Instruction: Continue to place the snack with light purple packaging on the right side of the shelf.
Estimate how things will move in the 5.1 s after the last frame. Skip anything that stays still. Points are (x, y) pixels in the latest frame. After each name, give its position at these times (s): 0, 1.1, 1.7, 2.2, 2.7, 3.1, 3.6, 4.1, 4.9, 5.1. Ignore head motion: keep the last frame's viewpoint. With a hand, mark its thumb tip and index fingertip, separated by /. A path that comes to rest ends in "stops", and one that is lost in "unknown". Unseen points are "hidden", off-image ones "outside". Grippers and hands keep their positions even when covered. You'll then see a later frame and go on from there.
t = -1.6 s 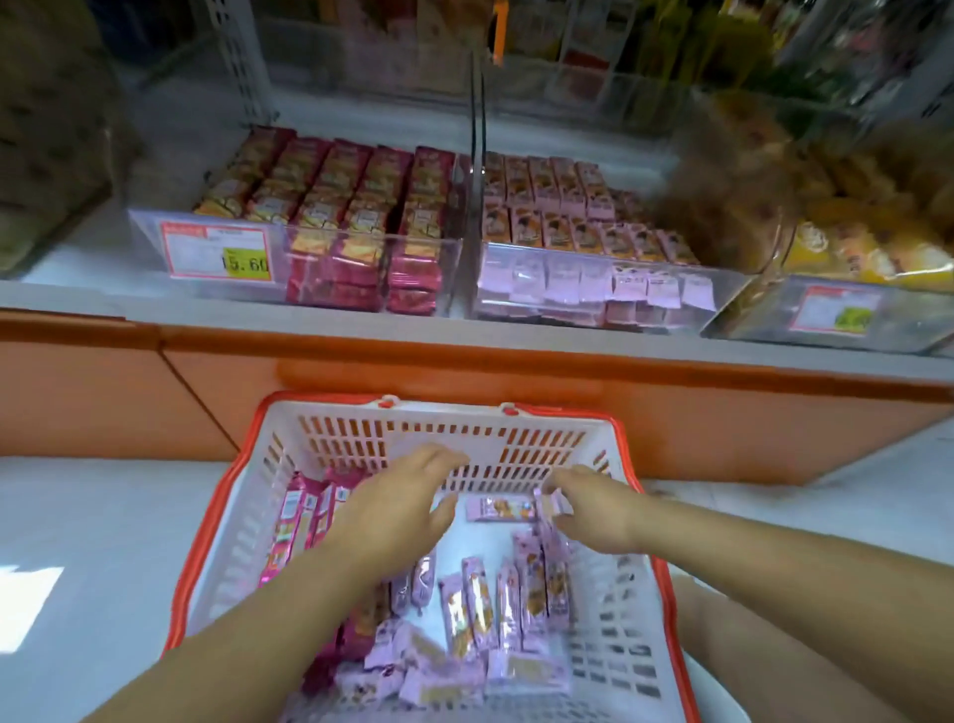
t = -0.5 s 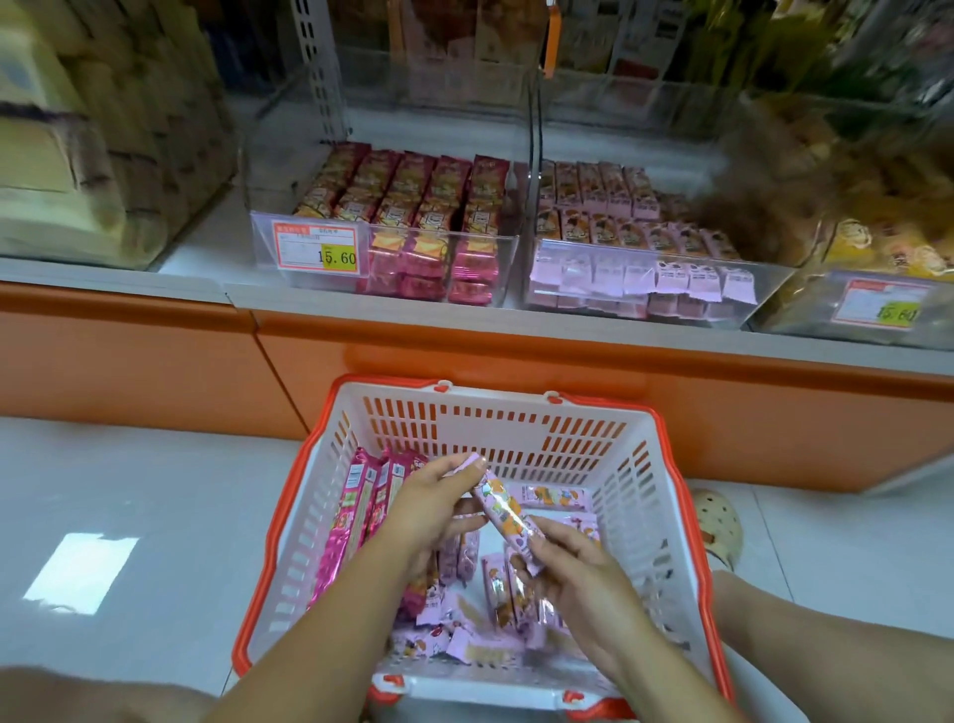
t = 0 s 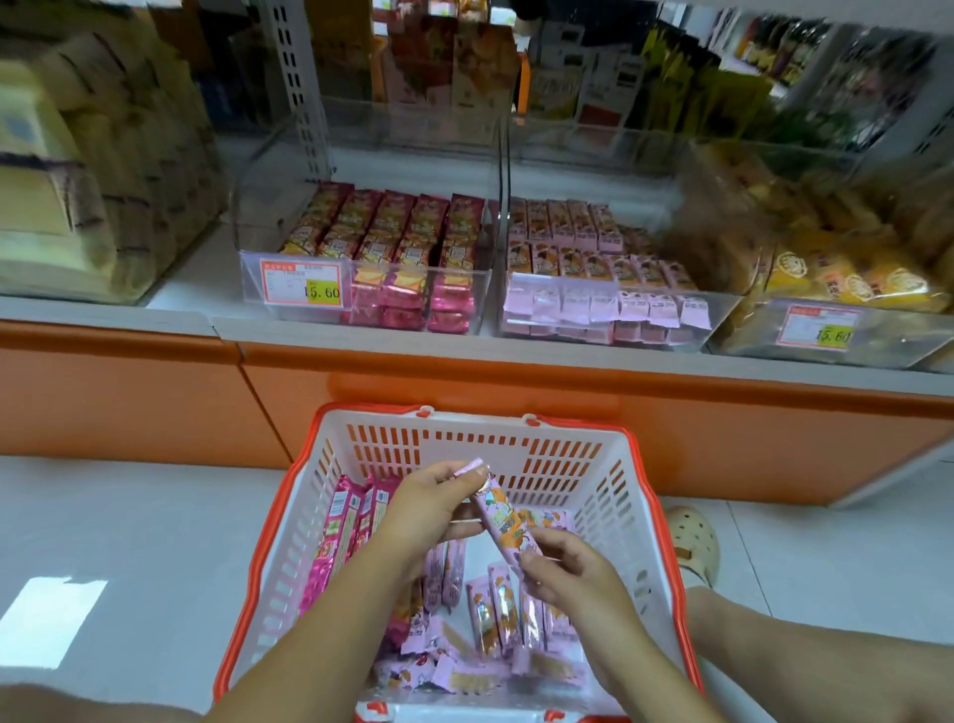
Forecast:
light purple snack bar: (504, 517) (626, 226) stops
light purple snack bar: hidden hidden (551, 561) (551, 561) (518, 551) (501, 535) (509, 544) (649, 261) (650, 224) (647, 222)
left hand: (487, 468)/(491, 473) (527, 200)/(510, 140) (489, 330)/(487, 290) (460, 576)/(464, 545) (463, 553)/(459, 535) (482, 504)/(485, 514) (488, 506)/(497, 522) (543, 250)/(556, 235) (520, 189)/(504, 141) (520, 189)/(503, 137)
right hand: (521, 554)/(521, 531) (631, 219)/(634, 227) (669, 283)/(665, 249) (558, 606)/(569, 593) (519, 588)/(538, 586) (499, 579)/(509, 546) (504, 592)/(516, 551) (643, 335)/(663, 290) (646, 228)/(652, 235) (631, 240)/(637, 232)

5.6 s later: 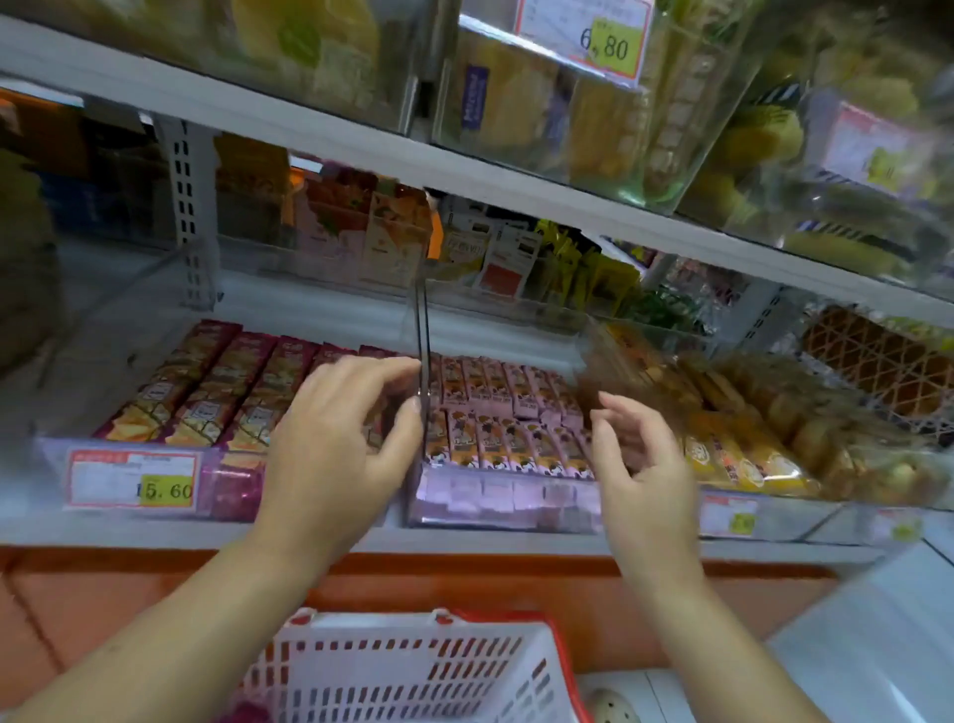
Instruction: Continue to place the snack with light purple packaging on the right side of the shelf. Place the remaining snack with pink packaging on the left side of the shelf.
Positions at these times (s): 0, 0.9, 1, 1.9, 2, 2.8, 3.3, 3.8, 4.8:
light purple snack bar: hidden outside outside outside outside (442, 431) stops
left hand: (415, 401)/(418, 361) outside outside outside (422, 722)/outside (383, 479)/(387, 419) (294, 541)/(312, 493) outside outside
right hand: (602, 423)/(598, 394) outside outside outside outside (435, 420)/(452, 403) (504, 444)/(501, 398) outside outside

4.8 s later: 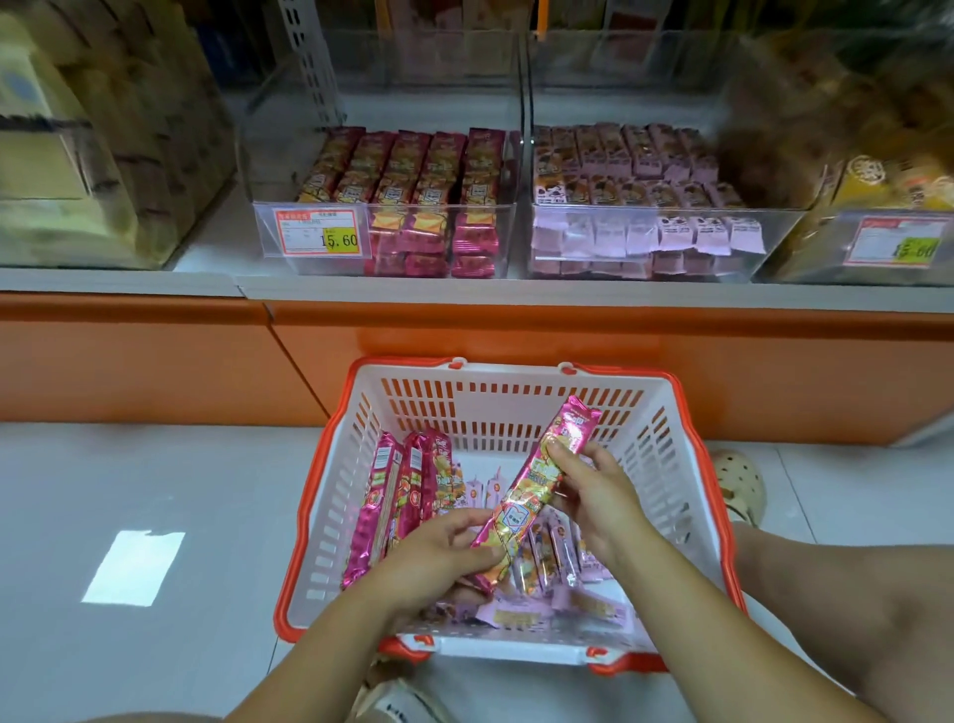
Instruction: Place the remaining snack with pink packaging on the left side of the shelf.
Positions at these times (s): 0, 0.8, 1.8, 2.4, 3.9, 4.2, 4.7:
long pink snack pack: (531, 495) (413, 300) (306, 153) stops
long pink snack pack: (408, 492) hidden hidden (410, 494) (454, 432) (387, 186) (354, 160)
left hand: (500, 558)/(496, 512) (405, 386)/(412, 363) (229, 229)/(203, 171) (445, 533)/(425, 517) (459, 538)/(450, 468) (331, 276)/(319, 222) (279, 207)/(239, 140)
right hand: (546, 448)/(553, 443) (411, 317)/(420, 256) (327, 106)/(343, 91) (521, 508)/(515, 490) (457, 449)/(472, 396) (396, 236)/(410, 158) (353, 169)/(373, 159)

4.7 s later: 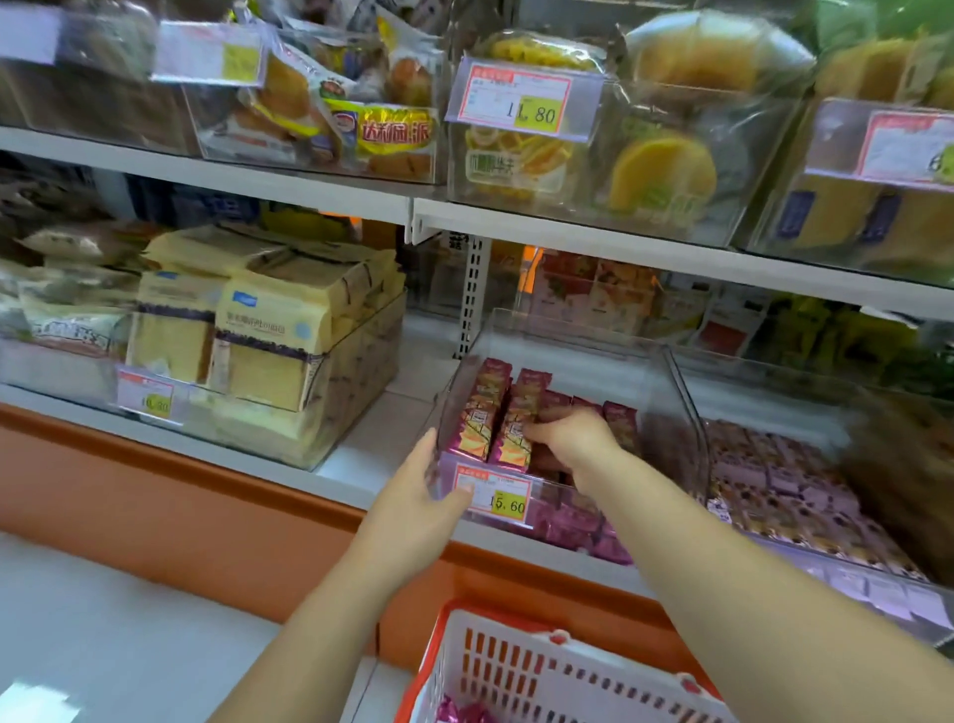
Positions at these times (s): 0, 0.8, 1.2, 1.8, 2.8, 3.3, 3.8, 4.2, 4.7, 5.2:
long pink snack pack: outside outside outside outside outside (623, 387) (550, 427) stops
left hand: (479, 475)/(462, 412) outside outside outside outside (456, 463)/(419, 405) (455, 451)/(458, 414) (479, 693)/(489, 657) outside outside
right hand: (518, 428)/(531, 418) outside outside outside outside (614, 402)/(612, 382) (558, 436)/(566, 427) (650, 701)/(641, 666) outside outside

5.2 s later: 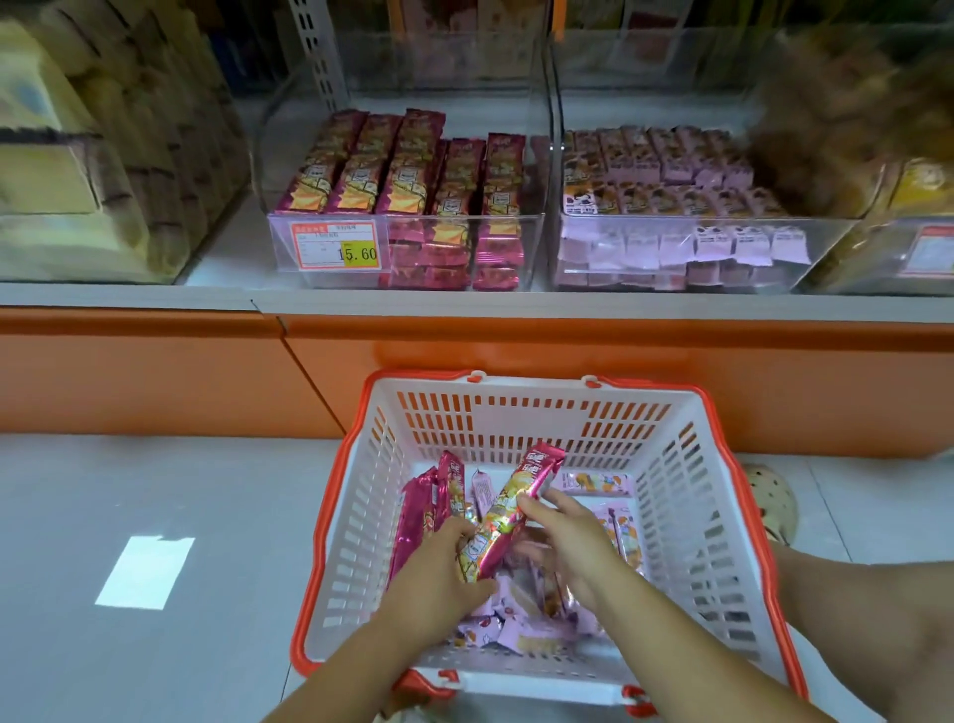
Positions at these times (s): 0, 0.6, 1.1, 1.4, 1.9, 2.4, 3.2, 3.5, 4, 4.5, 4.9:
long pink snack pack: (510, 511) (520, 512) (473, 295) (435, 13) (450, 51) (439, 157) (452, 168) stops
long pink snack pack: (453, 492) (453, 492) (453, 492) (453, 492) (453, 492) (453, 492) (453, 492) (458, 509) (506, 521) (519, 518) (484, 289)
left hand: (498, 581)/(485, 531) (514, 586)/(501, 527) (471, 376)/(466, 336) (261, 155)/(211, 100) (245, 174)/(246, 130) (248, 183)/(252, 133) (452, 522)/(450, 512) (463, 557)/(444, 559) (498, 568)/(485, 538) (510, 568)/(509, 529) (427, 340)/(432, 311)
right hand: (516, 504)/(515, 493) (540, 489)/(536, 467) (492, 333)/(519, 270) (450, 62)/outside (465, 84)/(469, 46) (446, 182)/(465, 180) (565, 533)/(556, 518) (575, 538)/(566, 525) (514, 511)/(518, 492) (522, 508)/(529, 472) (497, 321)/(510, 250)

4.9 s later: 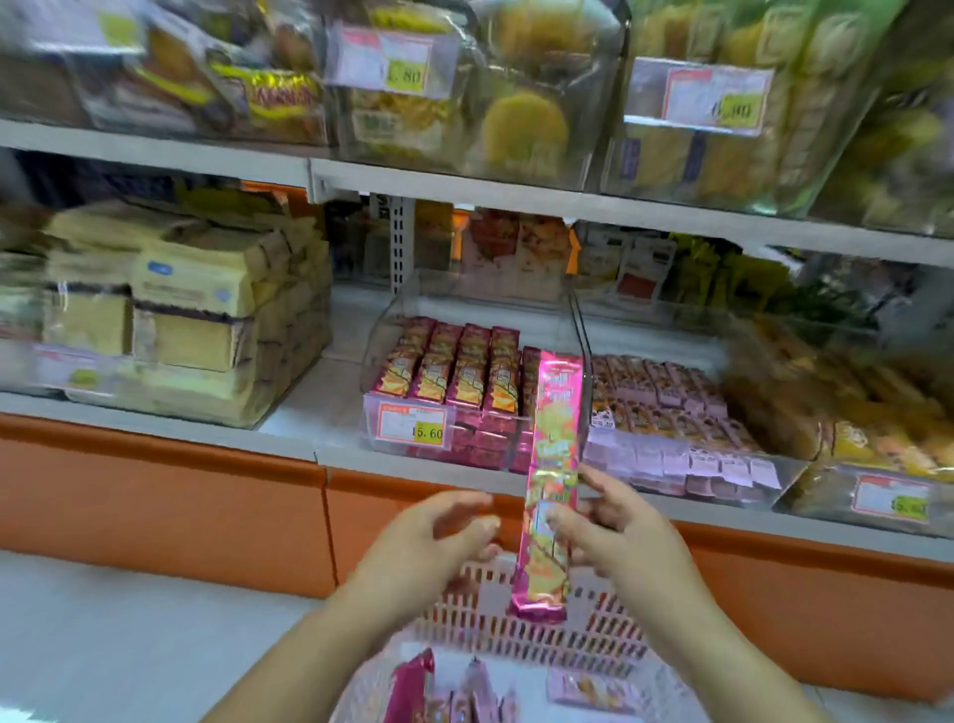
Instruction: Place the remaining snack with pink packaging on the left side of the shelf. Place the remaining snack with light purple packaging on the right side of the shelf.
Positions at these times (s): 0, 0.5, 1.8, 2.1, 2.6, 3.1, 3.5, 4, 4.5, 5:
long pink snack pack: (549, 486) (534, 347) (530, 376) stops
light purple snack bar: (481, 690) (481, 690) (481, 690) (490, 690) outside (583, 706) (635, 503) (630, 408) stops
left hand: (489, 517)/(493, 491) (376, 376)/(360, 349) (498, 722)/(482, 699) (519, 721)/(478, 706) outside/(541, 718) outside/(570, 715) (624, 553)/(634, 510) (584, 416)/(582, 373) (526, 512)/(539, 493) outside
right hand: (550, 509)/(562, 455) (529, 350)/(547, 352) outside outside (562, 710)/(563, 696) (587, 708)/(587, 675) (622, 538)/(630, 480) (629, 404)/(641, 391) (693, 396)/(688, 372) outside

